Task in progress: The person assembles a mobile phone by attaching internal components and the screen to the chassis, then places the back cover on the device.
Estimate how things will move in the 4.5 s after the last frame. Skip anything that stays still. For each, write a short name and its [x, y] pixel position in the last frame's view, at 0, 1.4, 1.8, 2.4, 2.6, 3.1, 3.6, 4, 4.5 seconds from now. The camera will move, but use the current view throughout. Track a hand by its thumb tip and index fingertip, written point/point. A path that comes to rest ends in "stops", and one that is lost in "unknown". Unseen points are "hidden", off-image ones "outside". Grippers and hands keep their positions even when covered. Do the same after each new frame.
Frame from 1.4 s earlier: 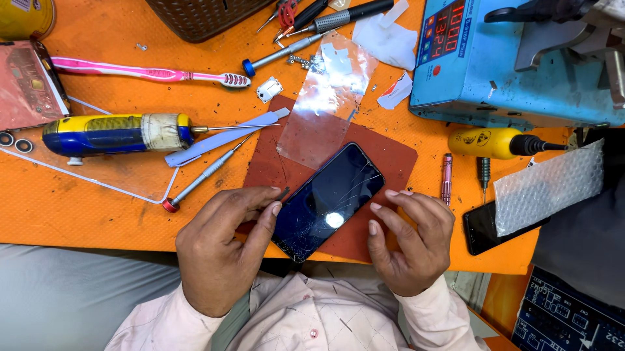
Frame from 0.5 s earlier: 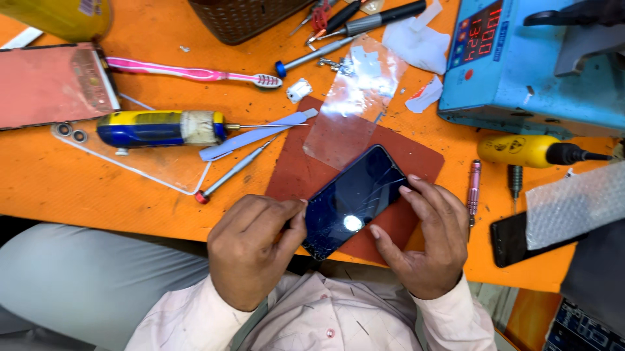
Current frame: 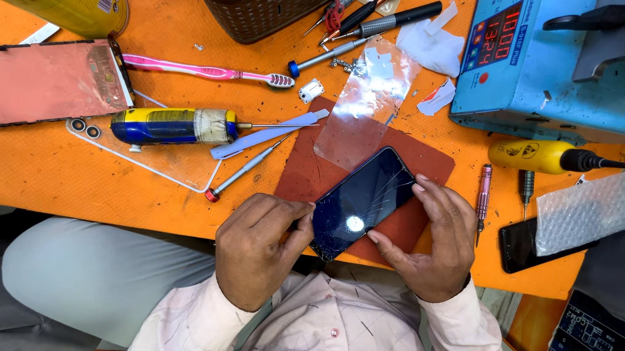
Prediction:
dark blue phone with cracked screen: [362, 204] [364, 202] [365, 201] [365, 192] [393, 221] hidden hidden hidden hidden
left hand: [308, 216]/[306, 207] [308, 218]/[305, 207] [305, 215]/[302, 206] [305, 212]/[304, 200] [300, 212]/[301, 201] [296, 203]/[296, 195] [310, 198]/[313, 188] [318, 197]/[321, 185] [318, 191]/[323, 182]
right hand: [373, 232]/[418, 189] [374, 231]/[427, 184] [374, 230]/[427, 183] [382, 228]/[445, 187] [391, 222]/[449, 188] [392, 221]/[417, 196] [402, 238]/[415, 226] [591, 274]/[594, 254] [571, 270]/[579, 254]

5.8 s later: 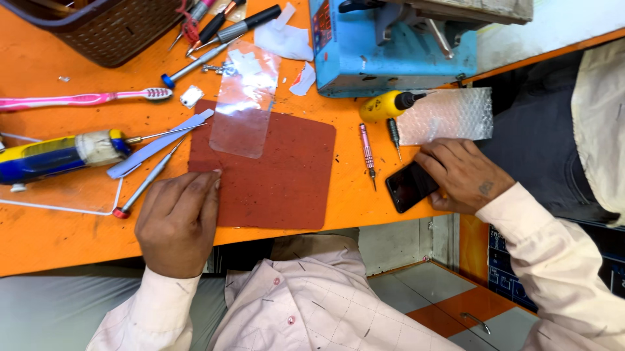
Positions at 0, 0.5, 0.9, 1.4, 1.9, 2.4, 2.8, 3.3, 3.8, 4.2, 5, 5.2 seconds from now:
black Oppo phone: [422, 178] [396, 201] [341, 209] [304, 181] [285, 175] [279, 177] [281, 179] [291, 180] [308, 192] [307, 203] [319, 209] [320, 209]
white charging cable: hidden [465, 158] [442, 166] [428, 170] [420, 174] [416, 176] [417, 177] [429, 167] [420, 178] [418, 170] stops
left hand: [213, 182]/[210, 172] [209, 181]/[207, 170] [199, 180]/[196, 168] [183, 182]/[180, 164] [271, 220]/[262, 175] [258, 209]/[236, 159] [259, 213]/[237, 160] [258, 215]/[241, 163] [253, 216]/[244, 179] [249, 218]/[250, 186] [265, 216]/[263, 196] [267, 215]/[265, 198]
right hand: [438, 194]/[415, 151] [409, 222]/[394, 174] [364, 236]/[337, 184] [340, 183]/[283, 185] [291, 218]/[289, 150] [286, 210]/[302, 151] [288, 210]/[301, 150] [323, 183]/[321, 149] [331, 214]/[330, 207] [326, 227]/[329, 197] [341, 227]/[343, 189] [340, 225]/[344, 185]

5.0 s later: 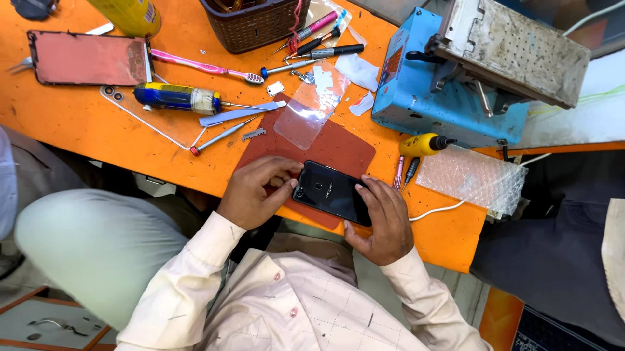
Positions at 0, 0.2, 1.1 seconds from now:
black Oppo phone: [335, 193] [336, 194] [325, 182]
right hand: [349, 220]/[360, 185] [349, 219]/[362, 183] [337, 209]/[349, 175]

